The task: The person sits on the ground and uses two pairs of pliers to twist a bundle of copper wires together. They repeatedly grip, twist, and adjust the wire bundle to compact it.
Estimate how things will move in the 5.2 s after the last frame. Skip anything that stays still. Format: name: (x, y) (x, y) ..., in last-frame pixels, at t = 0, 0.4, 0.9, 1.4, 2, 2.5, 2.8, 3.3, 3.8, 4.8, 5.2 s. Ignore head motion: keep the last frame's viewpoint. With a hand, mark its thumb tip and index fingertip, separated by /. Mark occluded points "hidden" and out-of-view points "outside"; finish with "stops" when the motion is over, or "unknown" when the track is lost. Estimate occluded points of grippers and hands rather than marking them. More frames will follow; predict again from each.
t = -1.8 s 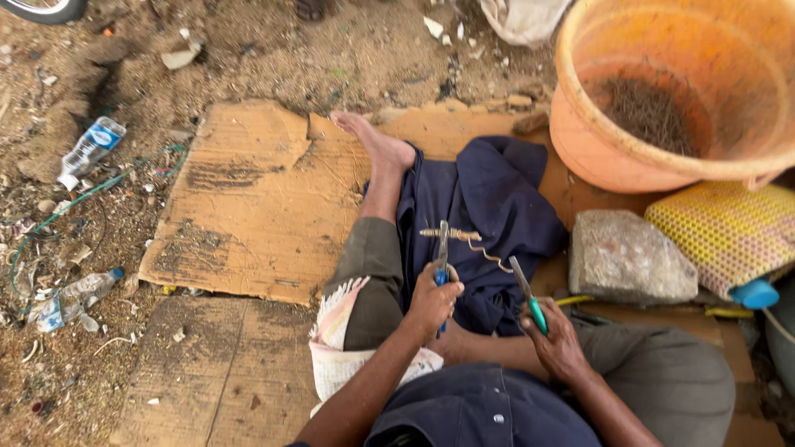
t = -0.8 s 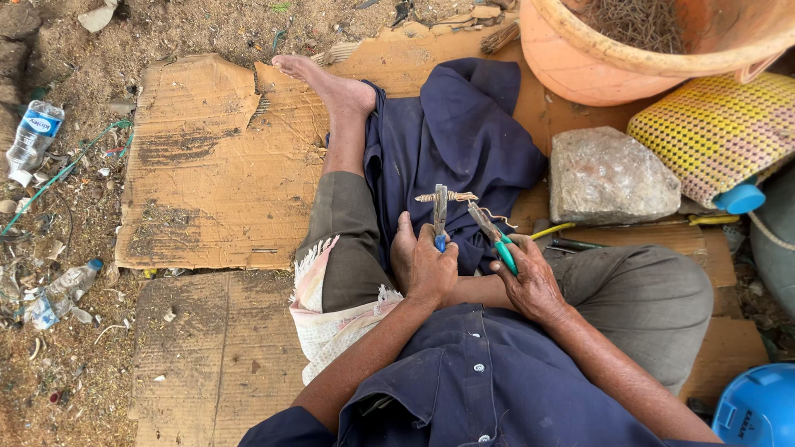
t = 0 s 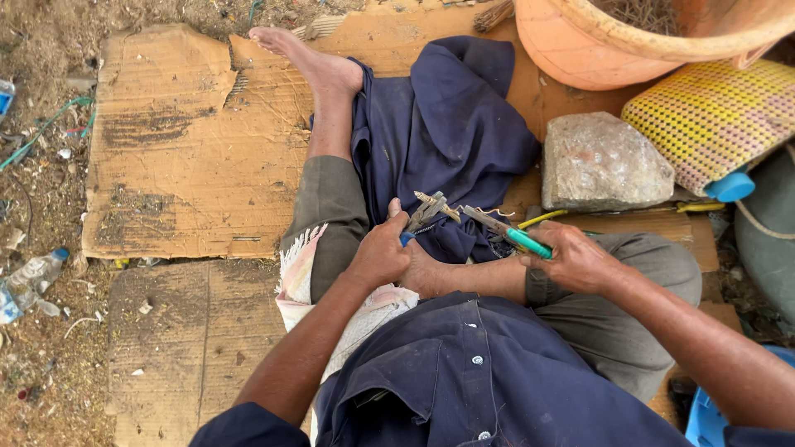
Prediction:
blue-handled pliers: (415, 226) (374, 229) (401, 242) (402, 241) (397, 258) (387, 273) (389, 261) (367, 249) (372, 247) (396, 266) (404, 273)
green-handled pliers: (508, 231) (540, 224) (640, 28) (545, 159) (486, 250) (523, 299) (525, 278) (509, 246) (503, 252) (482, 235) (472, 234)
copper wire bundle: (437, 206) (389, 201) (418, 217) (422, 217) (421, 251) (415, 293) (405, 276) (358, 202) (353, 194) (391, 216) (407, 227)
left hand: (401, 253)/(402, 236) (384, 258)/(388, 238) (410, 275)/(411, 264) (413, 271)/(415, 258) (408, 263)/(412, 248) (408, 249)/(390, 226) (413, 259)/(392, 230) (400, 255)/(406, 258) (378, 260)/(397, 269) (394, 286)/(407, 300) (401, 293)/(412, 312)
right hand: (532, 250)/(533, 240) (548, 249)/(555, 237) (619, 55)/(611, 60) (542, 195)/(535, 198) (491, 302)/(482, 291) (547, 347)/(528, 342) (540, 330)/(525, 322) (514, 283)/(507, 285) (504, 278)/(500, 285) (488, 270)/(489, 240) (486, 263)/(485, 233)

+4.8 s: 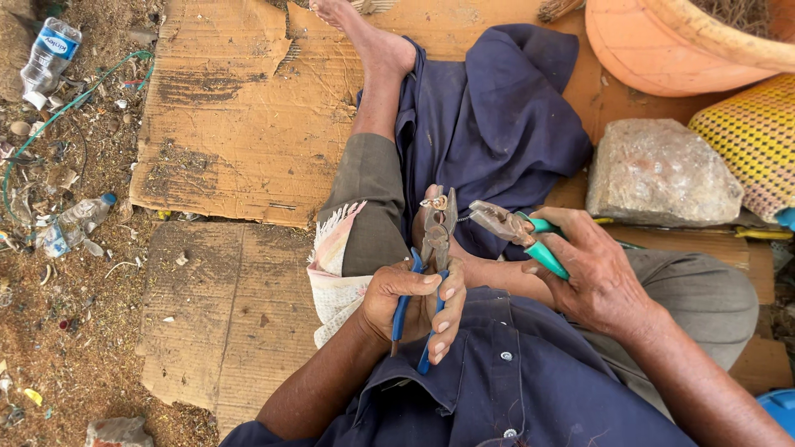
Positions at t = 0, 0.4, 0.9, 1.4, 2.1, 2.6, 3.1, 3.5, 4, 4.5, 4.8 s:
blue-handled pliers: (435, 255) (442, 263) (441, 266) (432, 249) (395, 199) (430, 231) (439, 237) (441, 238) (457, 230) (468, 217) (459, 230)
green-handled pliers: (527, 233) (518, 232) (533, 233) (510, 223) (528, 229) (508, 214) (513, 216) (518, 218) (509, 233) (519, 255) (551, 268)
copper wire bundle: (436, 202) (452, 216) (458, 220) (443, 196) (397, 153) (444, 179) (453, 187) (455, 189) (460, 192) (482, 195) (485, 221)
left hand: (431, 275)/(442, 291) (437, 284)/(446, 304) (438, 280)/(443, 305) (437, 259)/(453, 271) (416, 214)/(416, 214) (443, 240)/(451, 253) (449, 246)/(456, 260) (453, 247)/(457, 261) (481, 241)/(479, 247) (467, 237)/(456, 214) (439, 249)/(449, 216)
right hand: (528, 270)/(534, 240) (528, 263)/(533, 233) (559, 256)/(558, 233) (513, 252)/(521, 231) (512, 270)/(518, 250) (510, 249)/(514, 220) (511, 247)/(523, 219) (514, 246)/(530, 227) (505, 267)/(521, 263) (518, 290)/(525, 296) (559, 307)/(576, 318)

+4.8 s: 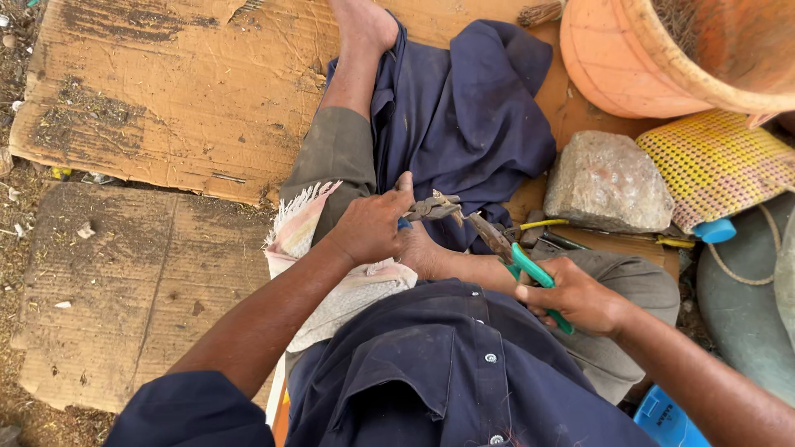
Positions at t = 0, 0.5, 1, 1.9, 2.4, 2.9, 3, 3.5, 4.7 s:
blue-handled pliers: (420, 212) (433, 213) (443, 175) (413, 202) (432, 174) (420, 217) (419, 219) (423, 187) (435, 210)
green-handled pliers: (511, 255) (508, 245) (504, 239) (497, 238) (495, 242) (549, 249) (548, 244) (499, 249) (694, 121)
copper wire bundle: (447, 205) (458, 178) (464, 150) (434, 165) (447, 146) (449, 202) (448, 201) (440, 155) (461, 182)
left hand: (398, 231)/(410, 196) (438, 252)/(431, 247) (437, 201)/(426, 182) (421, 242)/(417, 234) (432, 201)/(420, 189) (407, 245)/(412, 222) (412, 256)/(415, 241) (431, 218)/(425, 212) (440, 258)/(436, 247)
right hand: (517, 292)/(530, 302) (504, 285)/(511, 297) (502, 273)/(501, 279) (491, 277)/(501, 281) (487, 278)/(494, 286) (558, 294)/(568, 294) (549, 289)/(556, 290) (493, 289)/(505, 295) (643, 154)/(647, 145)

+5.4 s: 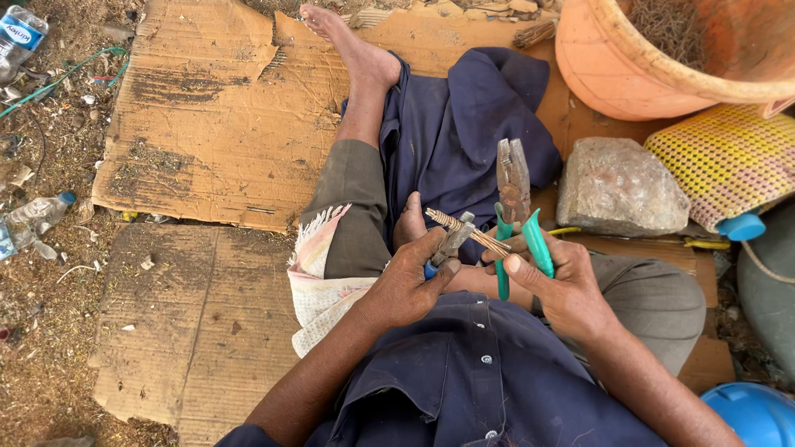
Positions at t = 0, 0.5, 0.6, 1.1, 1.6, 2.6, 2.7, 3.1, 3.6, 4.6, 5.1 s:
blue-handled pliers: (445, 250) (435, 258) (434, 259) (426, 248) (410, 240) (420, 266) (419, 269) (414, 270) (407, 260) (406, 261) (416, 254)
green-handled pliers: (515, 214) (505, 229) (503, 231) (516, 236) (493, 252) (492, 254) (492, 254) (491, 254) (513, 251) (515, 297) (515, 314)
copper wire bundle: (468, 231) (455, 246) (455, 246) (430, 201) (404, 185) (420, 221) (419, 228) (438, 256) (441, 245) (437, 244) (446, 241)
left hand: (458, 268)/(454, 262) (455, 263)/(456, 253) (455, 265)/(457, 256) (432, 265)/(448, 274) (402, 239)/(425, 266) (399, 262)/(424, 309) (403, 271)/(425, 309) (405, 298)/(419, 312) (425, 288)/(412, 280) (421, 279)/(408, 270) (426, 272)/(427, 259)
right hand: (504, 263)/(491, 255) (489, 281)/(482, 273) (487, 281)/(479, 274) (506, 279)/(506, 260) (500, 284)/(508, 262) (498, 286)/(505, 262) (499, 286)/(506, 262) (497, 286)/(505, 262) (511, 290)/(519, 275) (520, 341)/(518, 304) (528, 352)/(536, 360)

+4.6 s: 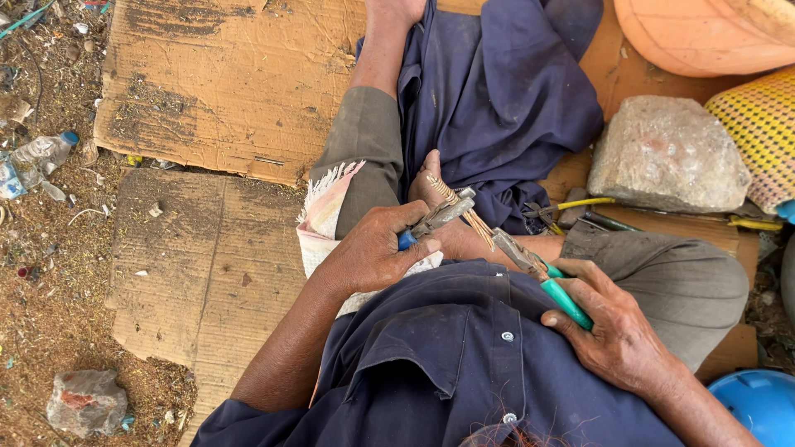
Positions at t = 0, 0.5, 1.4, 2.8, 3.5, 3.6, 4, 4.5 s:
blue-handled pliers: (426, 226) (438, 218) (462, 195) (462, 241) (441, 216) (449, 213) (458, 222) (448, 235)
green-handled pliers: (543, 273) (541, 291) (587, 258) (576, 292) (563, 269) (566, 269) (569, 263) (562, 280)
copper wire bundle: (462, 210) (473, 206) (494, 185) (502, 241) (481, 209) (486, 207) (495, 211) (487, 229)
left hand: (441, 248)/(428, 236) (448, 240)/(449, 225) (476, 219)/(469, 211) (457, 270)/(455, 259) (449, 252)/(443, 240) (449, 250)/(443, 238) (449, 247)/(448, 229) (445, 265)/(446, 250)
right hand: (544, 319)/(546, 281) (552, 333)/(558, 340) (575, 307)/(578, 283) (583, 335)/(592, 320) (566, 316)/(565, 299) (570, 318)/(567, 291) (577, 317)/(576, 273) (569, 323)/(575, 303)

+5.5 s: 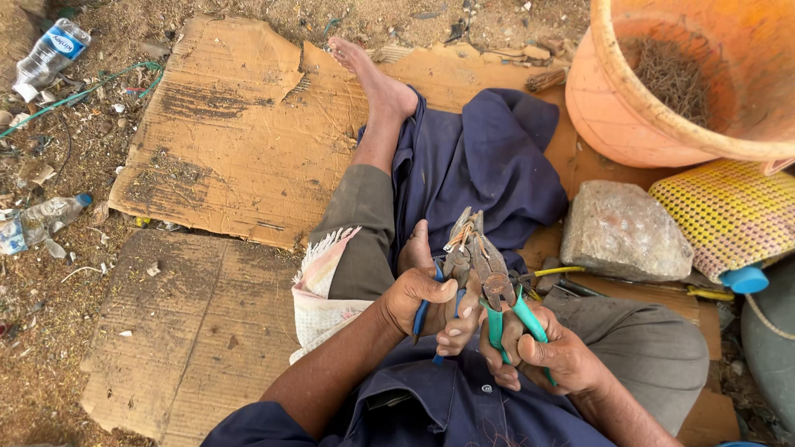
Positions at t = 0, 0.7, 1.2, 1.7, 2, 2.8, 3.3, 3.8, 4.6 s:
blue-handled pliers: (451, 273) (453, 260) (455, 266) (463, 251) (464, 250) (441, 278) (458, 256) (458, 268) (452, 270)
green-handled pliers: (501, 294) (523, 262) (518, 265) (501, 269) (519, 282) (525, 303) (504, 286) (500, 296) (513, 285)
copper wire bundle: (462, 233) (476, 216) (481, 223) (475, 216) (482, 233) (467, 260) (471, 227) (473, 243) (476, 221)
left hand: (430, 241)/(461, 314) (446, 241)/(470, 286) (416, 224)/(471, 288) (482, 272)/(473, 267) (459, 266)/(453, 251) (440, 318)/(444, 307) (469, 283)/(463, 279) (468, 287)/(471, 280) (465, 242)/(457, 220)
right hand: (533, 345)/(523, 362) (517, 301)/(524, 266) (514, 298)/(524, 274) (494, 305)/(509, 308) (521, 327)/(535, 329) (528, 348)/(533, 338) (506, 334)/(511, 330) (506, 335)/(508, 333) (518, 322)/(522, 313)

